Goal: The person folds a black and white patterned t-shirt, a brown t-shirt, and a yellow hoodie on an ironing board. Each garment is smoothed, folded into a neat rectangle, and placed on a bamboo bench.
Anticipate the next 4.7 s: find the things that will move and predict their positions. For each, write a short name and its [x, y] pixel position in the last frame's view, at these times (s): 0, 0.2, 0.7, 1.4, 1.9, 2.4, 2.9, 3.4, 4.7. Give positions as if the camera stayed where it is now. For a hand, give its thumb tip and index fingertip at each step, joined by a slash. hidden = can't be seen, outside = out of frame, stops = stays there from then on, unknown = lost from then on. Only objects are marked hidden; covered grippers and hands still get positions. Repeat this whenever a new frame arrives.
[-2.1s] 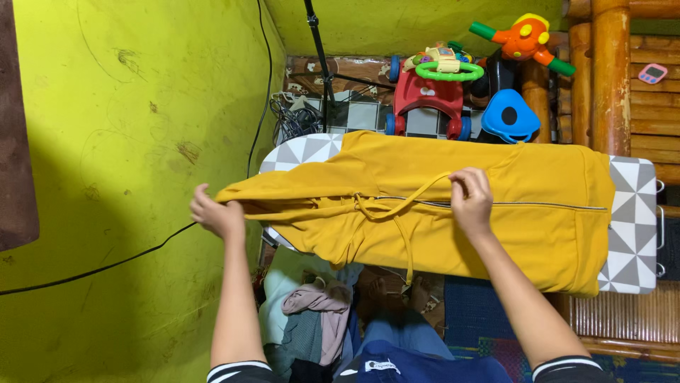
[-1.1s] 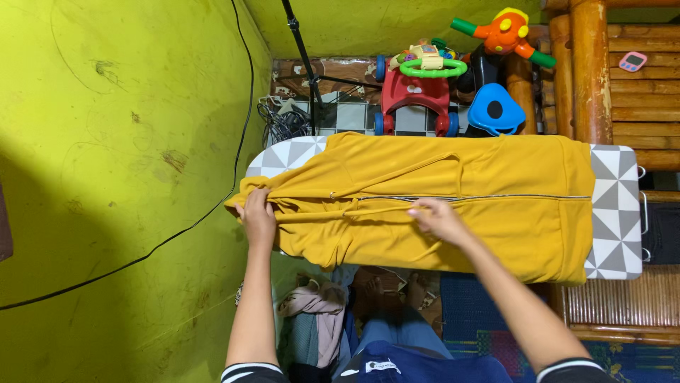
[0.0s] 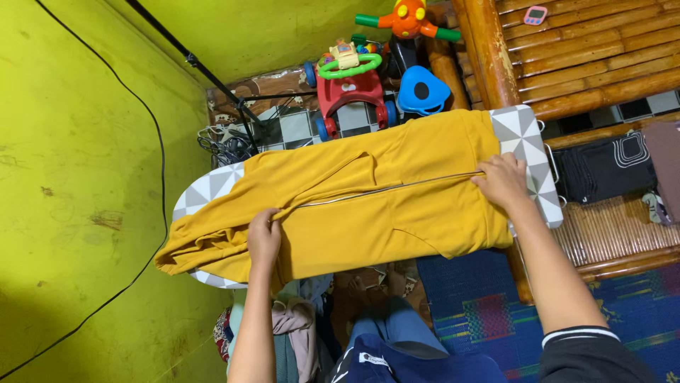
yellow zip-up hoodie: [354, 199] [353, 201] [356, 196] [358, 197] [361, 194] [356, 204] [353, 203] [352, 213] [346, 208]
left hand: [273, 223]/[273, 214] [275, 222]/[274, 212] [343, 214]/[343, 197] [368, 197]/[364, 183] [362, 198]/[359, 186] [311, 242]/[301, 228] [272, 279]/[255, 283] [292, 299]/[293, 300] [256, 246]/[259, 245]
right hand: [472, 182]/[477, 172] [478, 183]/[486, 173] [486, 137]/[491, 139] [472, 118]/[478, 124] [456, 139]/[463, 121] [494, 206]/[505, 184] [491, 237]/[500, 230] [487, 268]/[486, 255] [481, 195]/[487, 185]

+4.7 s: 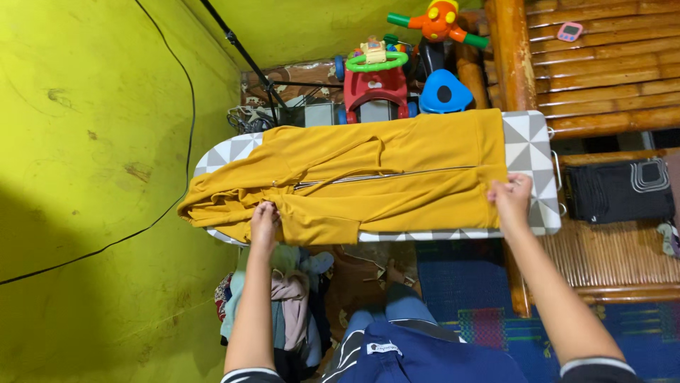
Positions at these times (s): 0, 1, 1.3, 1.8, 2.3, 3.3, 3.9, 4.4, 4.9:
left hand: [269, 205]/[271, 205] [289, 229]/[286, 215] [287, 230]/[282, 203] [286, 226]/[279, 201] [284, 215]/[277, 206] [279, 208]/[268, 209] [269, 225]/[252, 219] [251, 219]/[248, 216] [372, 211]/[375, 189]
right hand: [494, 186]/[501, 177] [378, 172]/[376, 174] [406, 172]/[408, 175] [441, 191]/[448, 176] [482, 195]/[476, 202] [499, 183]/[497, 177] [498, 214]/[511, 214] [500, 203]/[510, 208] [422, 196]/[434, 171]

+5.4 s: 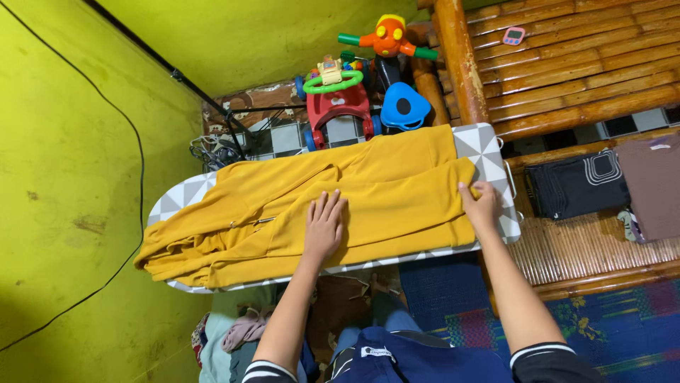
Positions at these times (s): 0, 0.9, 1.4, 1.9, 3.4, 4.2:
yellow zip-up hoodie: [319, 207] [327, 213] [330, 219] [318, 226] [354, 216] [359, 206]
left hand: [339, 222]/[340, 200] [315, 237]/[311, 215] [188, 275]/[164, 282] [156, 279]/[146, 281] [279, 266]/[257, 233] [247, 179]/[235, 168]
right hand: [461, 187]/[475, 188] [396, 207]/[410, 180] [275, 244]/[267, 223] [272, 250]/[265, 230] [355, 208]/[371, 199] [403, 146]/[412, 132]

